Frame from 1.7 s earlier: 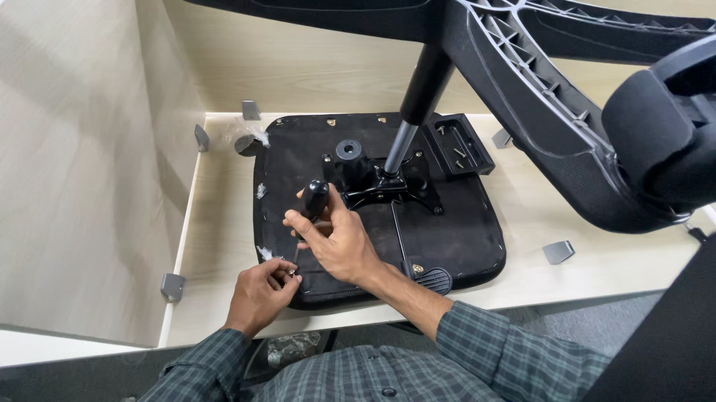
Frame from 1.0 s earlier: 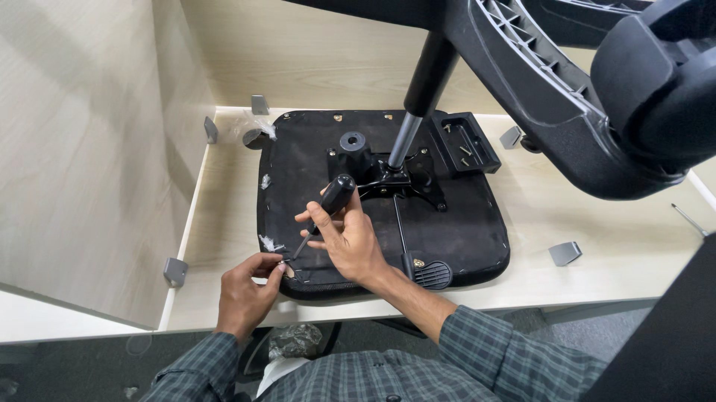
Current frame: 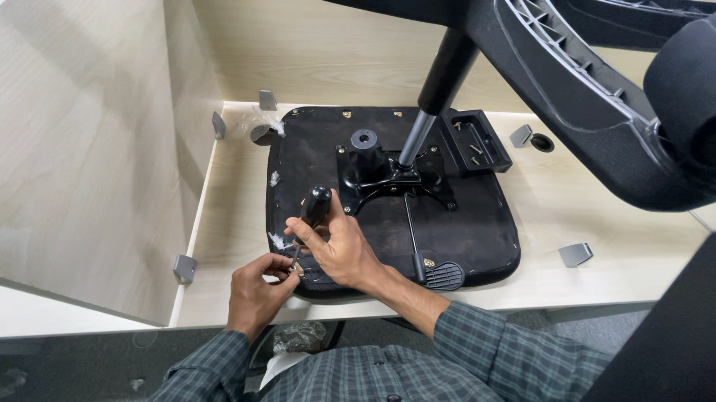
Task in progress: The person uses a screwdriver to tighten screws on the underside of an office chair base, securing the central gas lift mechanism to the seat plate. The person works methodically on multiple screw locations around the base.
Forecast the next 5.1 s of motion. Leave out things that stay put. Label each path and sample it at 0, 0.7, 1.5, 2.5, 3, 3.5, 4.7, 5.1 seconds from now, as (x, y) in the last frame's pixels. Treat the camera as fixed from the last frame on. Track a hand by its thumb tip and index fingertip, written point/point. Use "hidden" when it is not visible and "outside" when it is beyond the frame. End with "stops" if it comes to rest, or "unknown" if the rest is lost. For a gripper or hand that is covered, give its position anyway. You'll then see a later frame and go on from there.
black-handled screwdriver: (312, 217) (293, 217) (285, 218) (290, 220) (275, 221) (280, 223) (302, 242) (305, 241)
right hand: (293, 225)/(306, 212) (281, 238)/(286, 220) (270, 241)/(286, 226) (269, 244)/(287, 229) (267, 242)/(282, 224) (270, 246)/(285, 232) (295, 269)/(311, 264) (297, 267)/(311, 262)

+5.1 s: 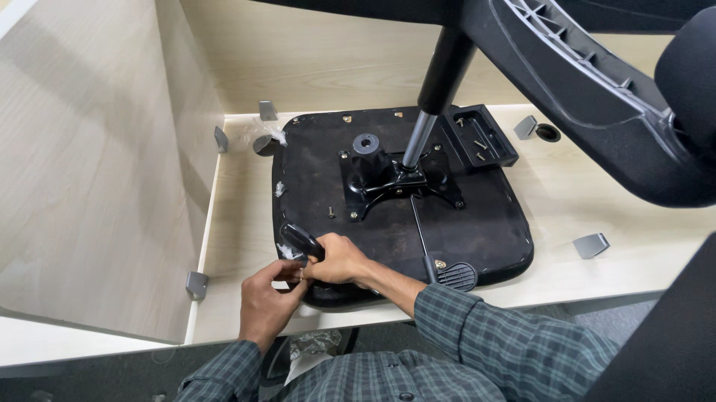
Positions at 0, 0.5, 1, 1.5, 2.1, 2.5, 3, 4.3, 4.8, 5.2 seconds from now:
black-handled screwdriver: (312, 248) (311, 244) (310, 244) (311, 242) (311, 242) (311, 242) (311, 243) (316, 234) (301, 222) (306, 219)
left hand: (307, 281)/(301, 263) (311, 283)/(299, 263) (307, 282)/(299, 254) (310, 279)/(292, 249) (309, 278)/(295, 251) (309, 281)/(298, 254) (306, 281)/(300, 256) (309, 277)/(302, 272) stops
right hand: (306, 275)/(320, 269) (306, 275)/(318, 267) (305, 275)/(319, 266) (306, 268)/(318, 265) (304, 269)/(317, 266) (306, 269)/(318, 265) (305, 268)/(318, 265) (297, 235)/(307, 247) (282, 231)/(293, 230) (294, 233)/(301, 229)

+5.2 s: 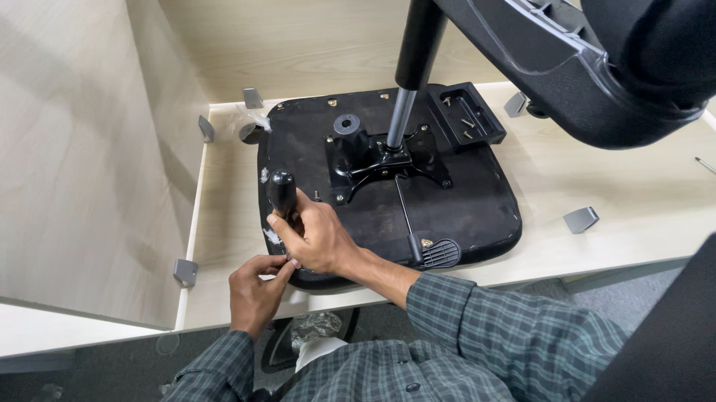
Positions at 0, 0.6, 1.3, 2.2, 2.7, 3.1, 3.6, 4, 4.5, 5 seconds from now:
black-handled screwdriver: (285, 205) (270, 218) (265, 217) (296, 230) stops
left hand: (294, 266)/(285, 261) (297, 271)/(287, 264) (291, 270)/(285, 265) (294, 267)/(286, 255) (297, 267)/(284, 262) (296, 264)/(285, 255) (293, 263)/(282, 247) (293, 262)/(279, 241) (295, 268)/(279, 243) (296, 267)/(284, 249)
right hand: (273, 220)/(281, 216) (261, 244)/(277, 227) (258, 238)/(262, 227) (291, 251)/(300, 250) (288, 256)/(304, 253) stops

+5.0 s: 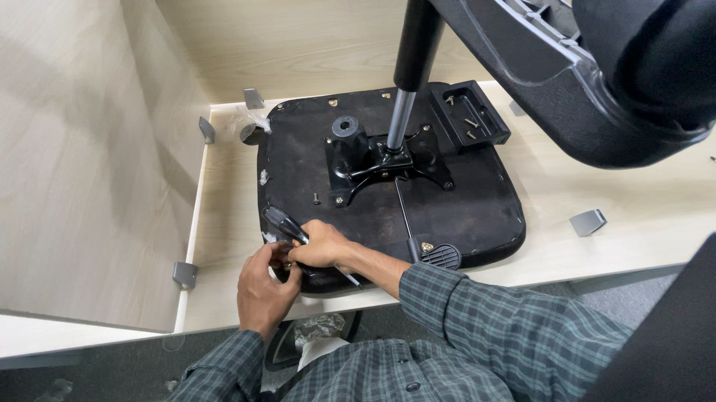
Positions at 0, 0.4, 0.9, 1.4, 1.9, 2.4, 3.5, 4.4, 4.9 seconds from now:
black-handled screwdriver: (300, 234) (300, 234) (299, 233) (300, 234) (301, 233) (303, 231) (274, 214) (263, 234) (265, 212)
left hand: (299, 268)/(287, 249) (296, 264)/(286, 257) (297, 265)/(287, 257) (298, 263)/(286, 256) (298, 261)/(284, 252) (301, 262)/(286, 253) (295, 267)/(287, 267) (297, 272)/(290, 273) (300, 270)/(290, 264)
right hand: (292, 257)/(303, 255) (292, 258)/(305, 254) (292, 256)/(305, 254) (295, 255)/(304, 254) (295, 257)/(306, 254) (293, 253)/(302, 256) (263, 230)/(277, 222) (255, 255)/(268, 238) (266, 235)/(274, 220)

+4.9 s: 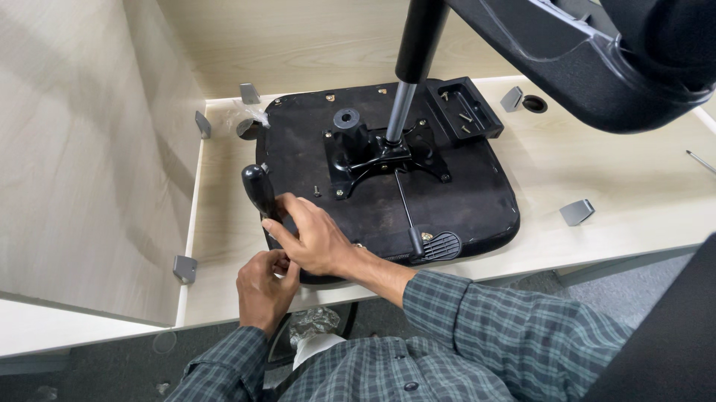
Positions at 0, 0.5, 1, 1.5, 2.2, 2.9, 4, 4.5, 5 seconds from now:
black-handled screwdriver: (264, 202) (282, 195) (308, 226) stops
left hand: (295, 262)/(286, 257) (297, 259)/(290, 256) (296, 260)/(291, 256) (293, 262)/(288, 246) (296, 258)/(289, 249) (293, 256)/(287, 253) (294, 254)/(280, 268) (292, 254)/(280, 271) (294, 262)/(285, 259)
right hand: (265, 224)/(272, 210) (271, 210)/(284, 212) (290, 241)/(306, 244) (298, 247)/(312, 248) (296, 248)/(307, 249) (294, 248)/(308, 248) (283, 239)/(296, 251) (288, 239)/(298, 248) (294, 232)/(299, 247)

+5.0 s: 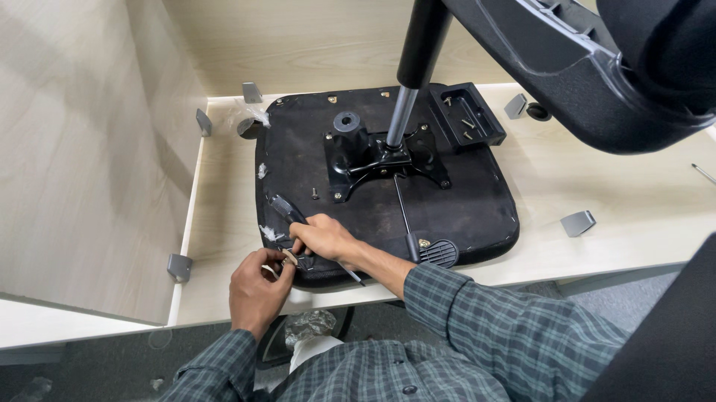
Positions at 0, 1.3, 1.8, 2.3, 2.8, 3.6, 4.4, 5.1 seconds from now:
black-handled screwdriver: (303, 224) (277, 216) (276, 214) (261, 212) (311, 226) (315, 227) (314, 229) (291, 203)
right hand: (293, 233)/(298, 247) (262, 230)/(275, 228) (261, 231)/(272, 229) (256, 236)/(274, 227) (291, 234)/(303, 244) (300, 236)/(305, 248) (302, 231)/(305, 247) (276, 216)/(290, 207)

